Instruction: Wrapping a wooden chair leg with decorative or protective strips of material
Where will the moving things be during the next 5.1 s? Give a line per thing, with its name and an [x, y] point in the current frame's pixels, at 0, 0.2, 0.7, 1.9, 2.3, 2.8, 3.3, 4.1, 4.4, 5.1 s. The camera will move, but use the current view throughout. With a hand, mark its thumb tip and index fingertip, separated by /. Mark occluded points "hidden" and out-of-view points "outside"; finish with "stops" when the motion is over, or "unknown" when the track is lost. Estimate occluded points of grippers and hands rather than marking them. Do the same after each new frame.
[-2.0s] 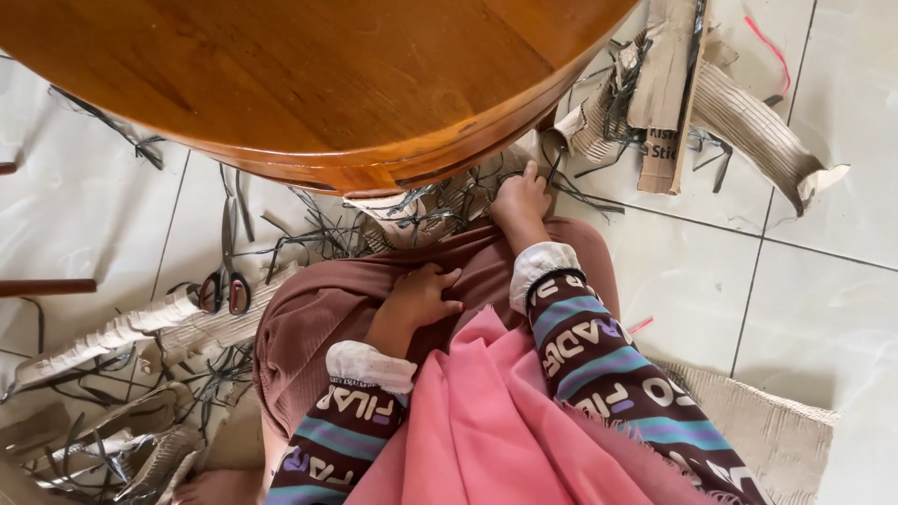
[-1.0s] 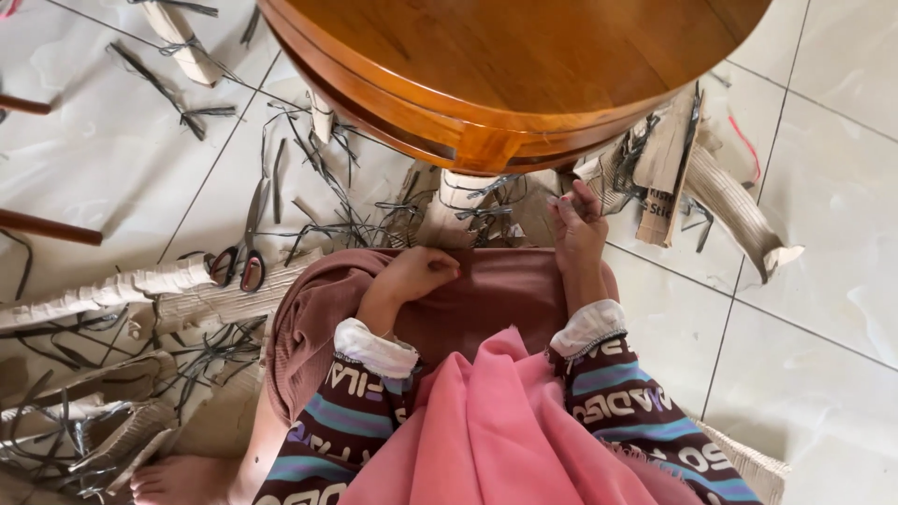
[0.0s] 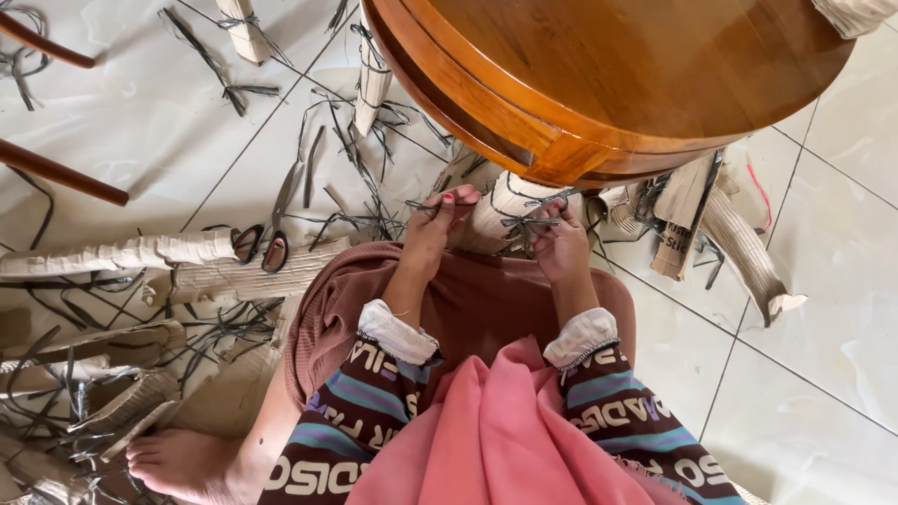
black plastic string: [484, 212] [486, 212] [495, 224] [495, 256] [506, 264] [500, 268] [503, 263] [489, 282] [485, 267] [482, 263]
left hand: [447, 193]/[466, 186] [453, 194]/[470, 187] [450, 198]/[469, 188] [483, 271]/[485, 274] [507, 255]/[504, 266] [504, 244]/[503, 261] [504, 254]/[504, 264] [495, 266]/[496, 280] [484, 256]/[490, 267] [483, 257]/[488, 265]
right hand: [553, 204]/[557, 204] [550, 212]/[542, 209] [529, 236]/[528, 248] [497, 253]/[495, 255] [506, 268]/[508, 280] [520, 314]/[529, 327] [529, 238]/[527, 250] [544, 236]/[541, 241] [552, 221]/[549, 228] [540, 235]/[540, 221]

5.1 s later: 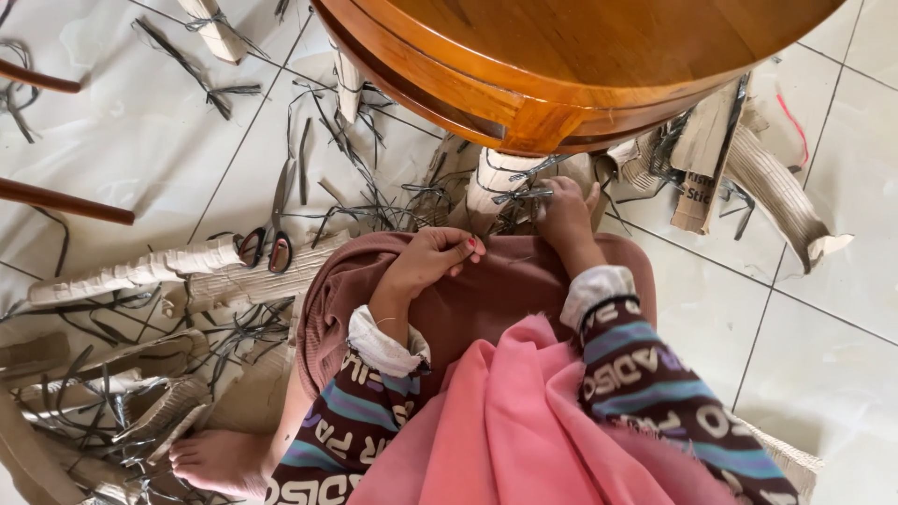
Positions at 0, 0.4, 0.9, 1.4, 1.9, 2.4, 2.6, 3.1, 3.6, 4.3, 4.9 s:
black plastic string: [473, 248] [483, 247] [481, 237] [485, 228] [487, 243] [480, 226] [477, 223] [471, 225] [476, 237] [471, 225] [495, 222]
short black plastic string: [530, 195] [499, 230] [492, 227] [489, 227] [489, 233] [486, 224] [481, 221] [477, 225] [485, 238] [513, 211] [521, 208]
left hand: [473, 242]/[480, 250] [479, 249]/[486, 260] [475, 243]/[474, 247] [476, 231]/[482, 220] [479, 229]/[496, 225] [477, 227]/[484, 227] [481, 227]/[470, 223] [459, 217]/[446, 173] [471, 230]/[474, 234] [414, 205]/[425, 217] [483, 220]/[483, 225]
right hand: [543, 206]/[541, 190] [486, 236]/[484, 222] [501, 224]/[493, 218] [493, 233]/[485, 231] [492, 243]/[474, 238] [486, 230]/[485, 225] [486, 230]/[484, 231] [483, 234]/[471, 234] [475, 242]/[474, 236] [514, 206]/[516, 209] [509, 209]/[512, 214]

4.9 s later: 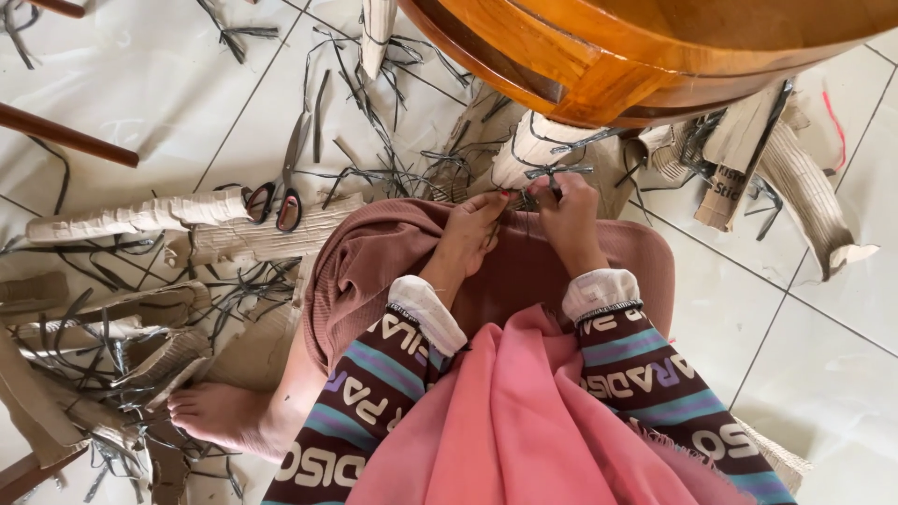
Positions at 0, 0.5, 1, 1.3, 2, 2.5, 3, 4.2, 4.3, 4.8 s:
black plastic string: [519, 198] [518, 204] [515, 202] [516, 202] [515, 202] [507, 197] [506, 198] [507, 210] stops
short black plastic string: [547, 185] [525, 205] [521, 203] [521, 202] [519, 202] [513, 197] [512, 198] [514, 218] stops
right hand: [534, 186]/[537, 191] [520, 213]/[521, 207] [516, 215]/[519, 210] [526, 204]/[528, 192] [516, 202]/[516, 198] [511, 200]/[532, 186] [512, 198]/[532, 178] [508, 225]/[514, 201] [507, 224]/[509, 208] [515, 211]/[517, 207]

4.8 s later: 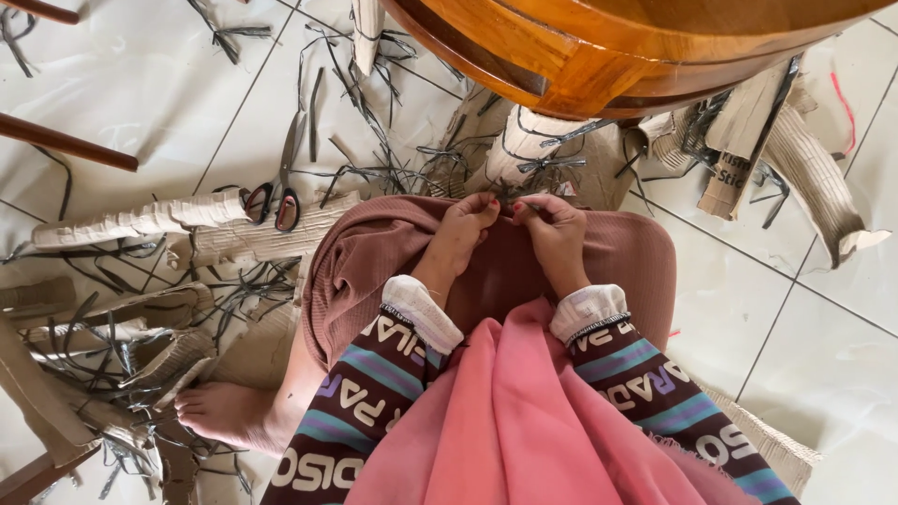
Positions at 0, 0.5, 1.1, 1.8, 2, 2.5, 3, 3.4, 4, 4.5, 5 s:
black plastic string: [505, 206] [519, 188] [508, 193] [508, 193] [529, 177] [533, 204] [524, 192] [550, 176] [485, 182] [533, 173] [493, 198]
short black plastic string: [514, 209] [541, 188] hidden hidden hidden hidden hidden hidden hidden hidden hidden
left hand: [499, 203]/[499, 200] [493, 191]/[493, 191] [501, 261]/[499, 251] [500, 259]/[500, 251] [512, 240]/[509, 229] [521, 210]/[529, 206] [470, 169]/[481, 180] [459, 162]/[467, 182] [454, 160]/[460, 179] [494, 205]/[485, 196] [485, 218]/[479, 212]
right hand: [514, 206]/[516, 203] [549, 185]/[552, 183] [520, 195]/[528, 185] [516, 199]/[513, 192] [541, 190]/[539, 178] [535, 237]/[538, 227] [578, 200]/[567, 206] [649, 182]/[631, 191] [554, 230]/[553, 209] [592, 144]/[587, 151] [526, 162]/[530, 165]

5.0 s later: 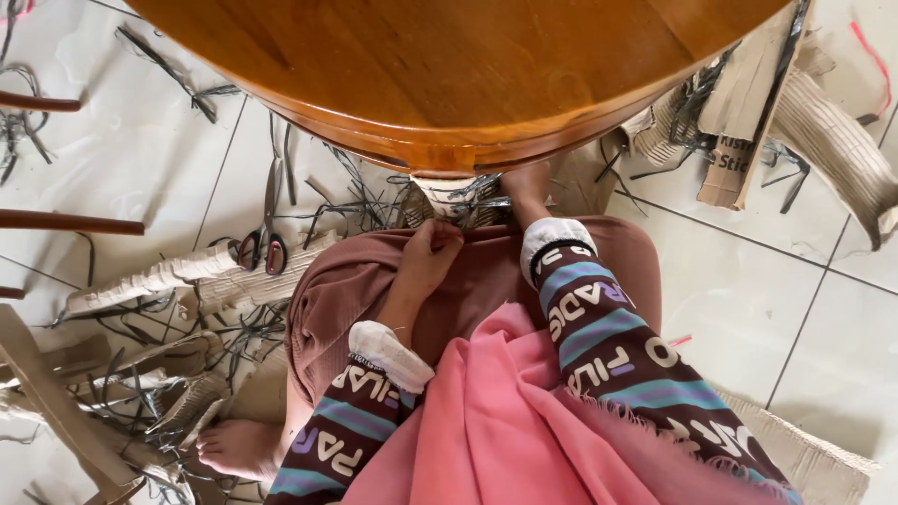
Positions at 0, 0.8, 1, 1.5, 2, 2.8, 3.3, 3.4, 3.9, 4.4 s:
black plastic string: [474, 210] [512, 191] [507, 189] [508, 176] [509, 184] [500, 201] [494, 217] stops
left hand: [462, 239]/[458, 232] [465, 234]/[433, 198] [481, 223]/[448, 182] [477, 196]/[453, 167] [446, 190]/[467, 134] [463, 206]/[459, 174] [482, 215]/[471, 203] [482, 218]/[470, 199] [473, 227]/[459, 214] [460, 209]/[448, 218]
right hand: [506, 163]/[512, 164] [542, 176]/[552, 171] [539, 187]/[538, 180] [540, 171]/[537, 166] [540, 166]/[541, 177] [509, 207]/[508, 179] [507, 201]/[508, 188] [507, 204]/[506, 192] [509, 208]/[506, 199] [522, 201]/[513, 191]

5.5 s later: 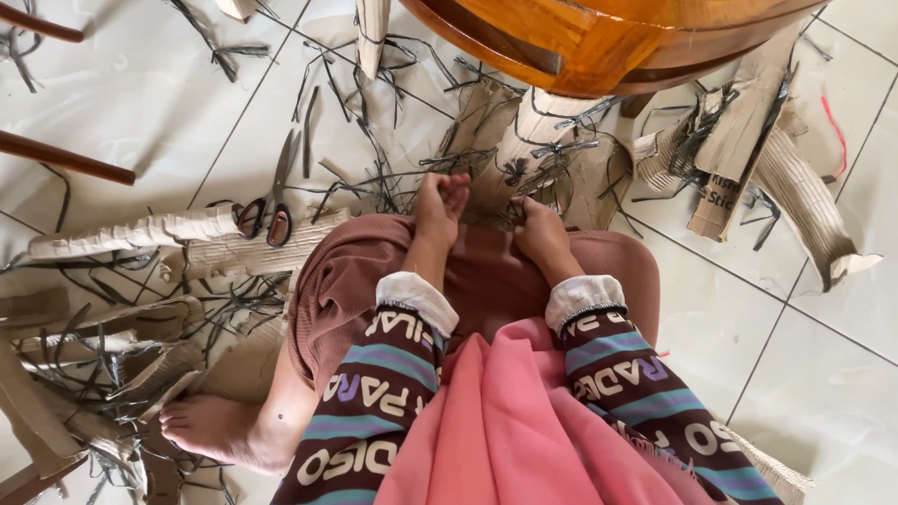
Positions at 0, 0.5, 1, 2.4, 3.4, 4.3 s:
black plastic string: [491, 213] [502, 216] [496, 222] [491, 215] [493, 209] [509, 206]
left hand: [443, 176]/[444, 186] [490, 204]/[489, 211] [498, 214]/[495, 215] [487, 213]/[491, 213] [488, 205]/[491, 207] [509, 207]/[506, 208]
right hand: [517, 224]/[515, 202] [504, 229]/[510, 230] [554, 182]/[537, 197] [495, 212]/[494, 209] [497, 198]/[492, 198] [506, 219]/[508, 218]

